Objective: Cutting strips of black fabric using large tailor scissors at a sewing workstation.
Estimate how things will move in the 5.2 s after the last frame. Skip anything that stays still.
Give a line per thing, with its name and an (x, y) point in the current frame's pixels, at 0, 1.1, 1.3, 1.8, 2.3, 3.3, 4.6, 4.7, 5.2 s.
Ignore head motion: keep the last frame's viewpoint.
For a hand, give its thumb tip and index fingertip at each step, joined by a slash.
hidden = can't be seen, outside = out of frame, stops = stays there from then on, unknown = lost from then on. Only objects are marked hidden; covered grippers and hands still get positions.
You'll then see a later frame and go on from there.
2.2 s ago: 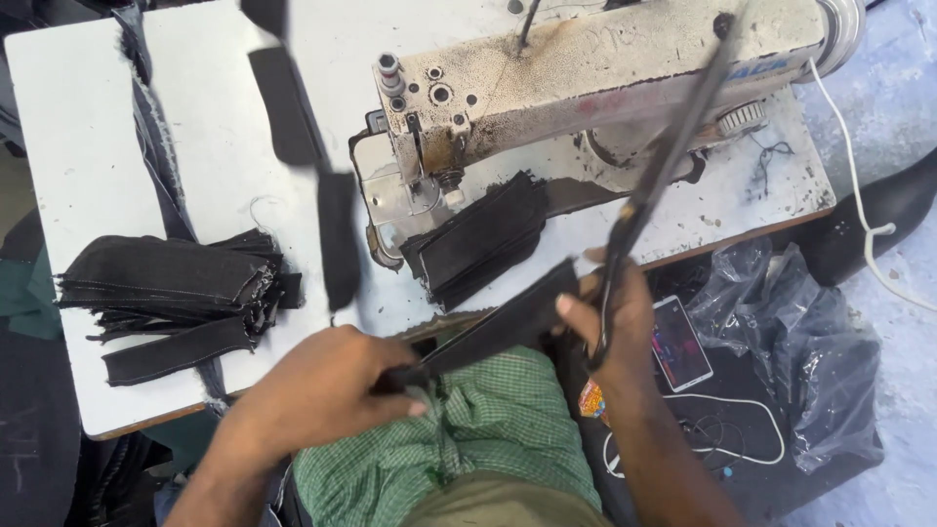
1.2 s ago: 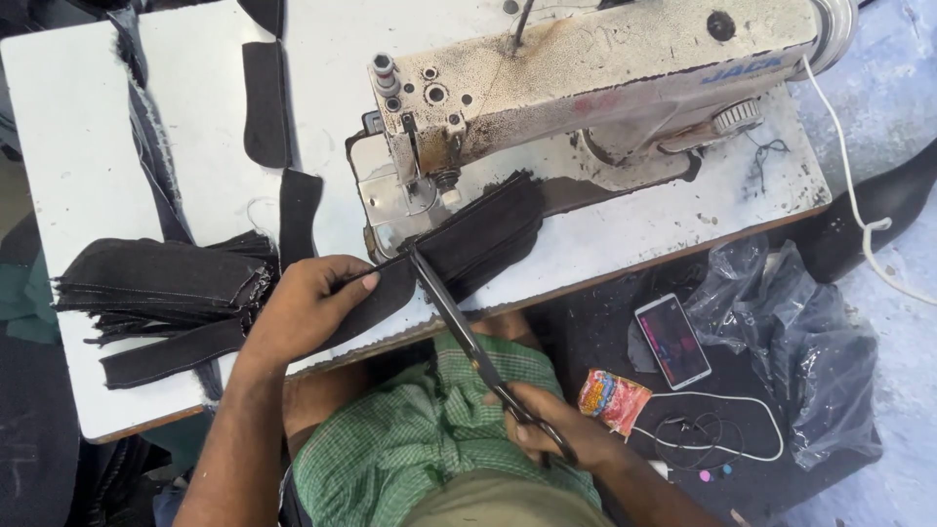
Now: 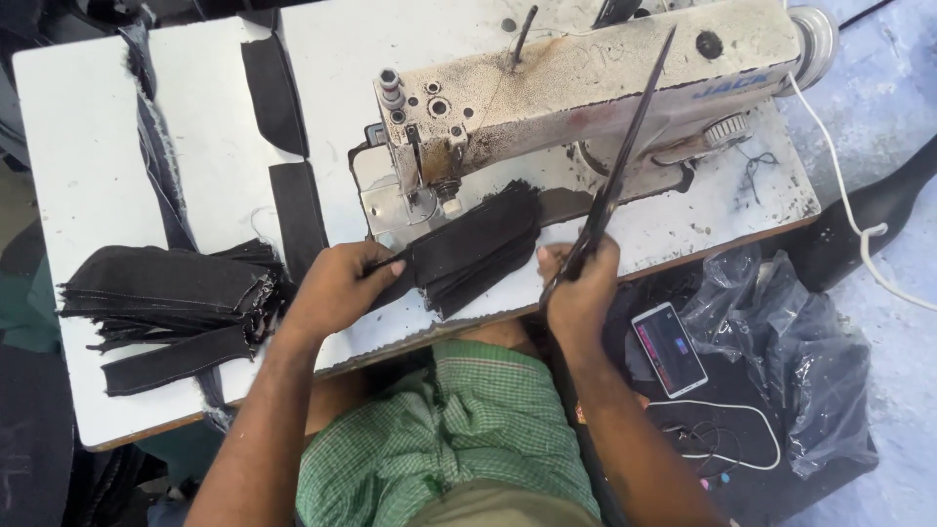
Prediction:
large tailor scissors: (605, 202) (509, 371) (492, 372) (508, 329) (641, 193) (469, 359) (625, 182) (613, 173) (521, 325)
black fabric strip: (387, 281) (375, 298) (379, 298) (439, 373) (499, 274) (474, 241) hidden hidden hidden
black fabric strip: (299, 217) (299, 217) (299, 217) (327, 264) (379, 340) (388, 299) (483, 252) (480, 240) (481, 240)
black fabric strip: (274, 97) (274, 97) (274, 97) (281, 135) (289, 211) (285, 199) (343, 310) (366, 284) (370, 276)
black fabric strip: (261, 16) (261, 16) (261, 16) (261, 45) (259, 78) (261, 77) (287, 220) (316, 214) (316, 214)
left hand: (400, 268)/(391, 266) (366, 293)/(369, 299) (369, 295)/(374, 300) (423, 374)/(419, 376) (393, 335)/(390, 330) (385, 283)/(385, 273) (361, 312)/(360, 303) (374, 285)/(367, 279) (380, 279)/(376, 271)
right hand: (540, 250)/(580, 232) (557, 442)/(513, 416) (535, 436)/(501, 416) (496, 416)/(500, 362) (562, 248)/(603, 218) (496, 429)/(481, 404) (551, 238)/(594, 207) (546, 222)/(587, 198) (520, 418)/(517, 366)

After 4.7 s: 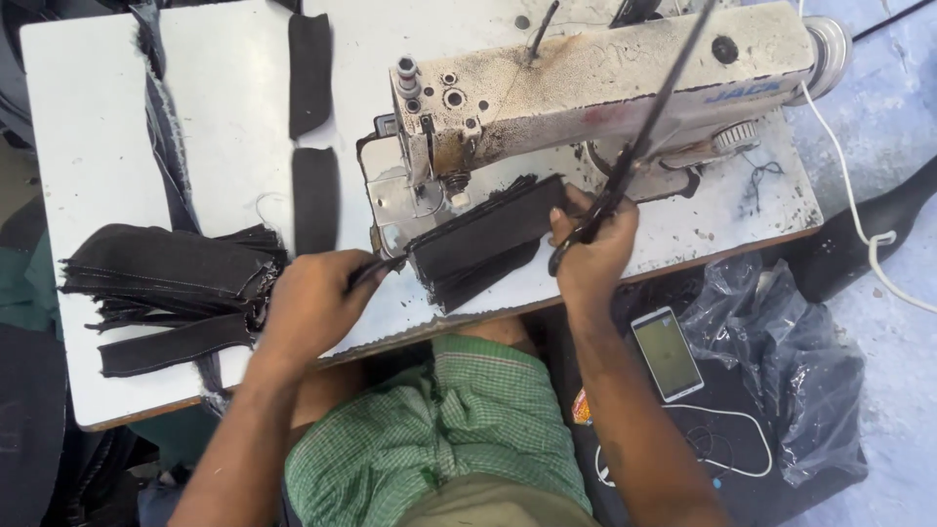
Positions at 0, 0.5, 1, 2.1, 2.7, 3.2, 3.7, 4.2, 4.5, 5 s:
large tailor scissors: (622, 173) (525, 319) (472, 350) (505, 316) (447, 297) (603, 266) (632, 161) (504, 369) (481, 357) (612, 301)
black fabric strip: (373, 272) (378, 266) (375, 269) (349, 293) (428, 357) (470, 359) (489, 236) stops
black fabric strip: (315, 201) (315, 201) (315, 201) (315, 201) (363, 189) (323, 297) (387, 297) (394, 295) (396, 298) (401, 368)
black fabric strip: (309, 76) (309, 76) (309, 76) (309, 76) (309, 76) (335, 160) (330, 203) stops
black fabric strip: hidden hidden hidden hidden hidden (309, 42) (279, 84) stops
left hand: (383, 274)/(375, 268) (388, 268)/(384, 260) (380, 276)/(377, 257) (400, 344)/(409, 313) (415, 423)/(419, 319) (383, 405)/(370, 392) (388, 280)/(385, 272) (391, 274)/(390, 269) (392, 281)/(392, 273) (426, 387)/(425, 378)
right hand: (554, 219)/(596, 197) (521, 413)/(519, 361) (491, 423)/(480, 392) (488, 393)/(502, 338) (445, 388)/(462, 331) (553, 351)/(578, 296) (556, 210)/(607, 185) (541, 411)/(518, 406) (512, 433)/(487, 394) (596, 363)/(607, 360)

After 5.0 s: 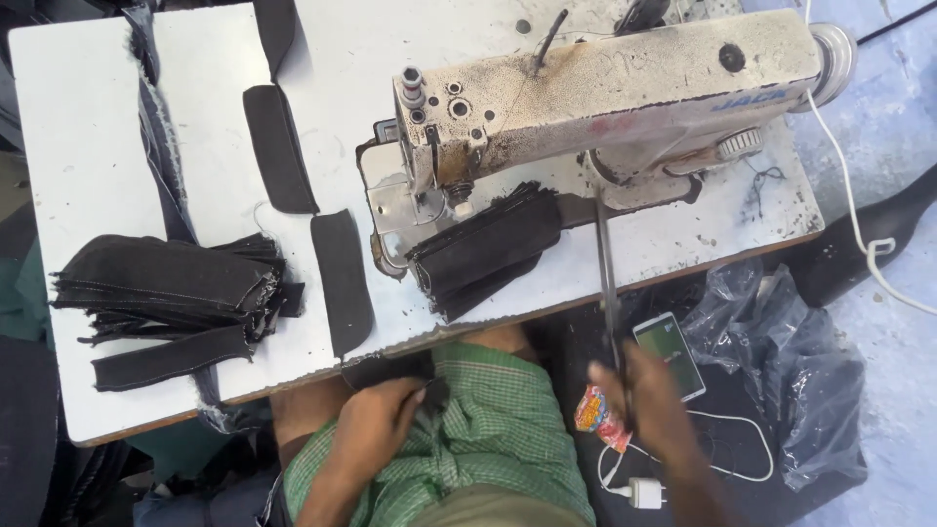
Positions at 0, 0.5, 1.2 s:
large tailor scissors: (609, 307) (573, 215) (578, 213)
black fabric strip: (488, 244) (488, 244) (465, 255)
left hand: (421, 395)/(420, 386) (431, 304)/(416, 276) (475, 364)/(470, 348)
right hand: (593, 370)/(604, 367) (569, 259)/(591, 211) (501, 300)/(473, 222)

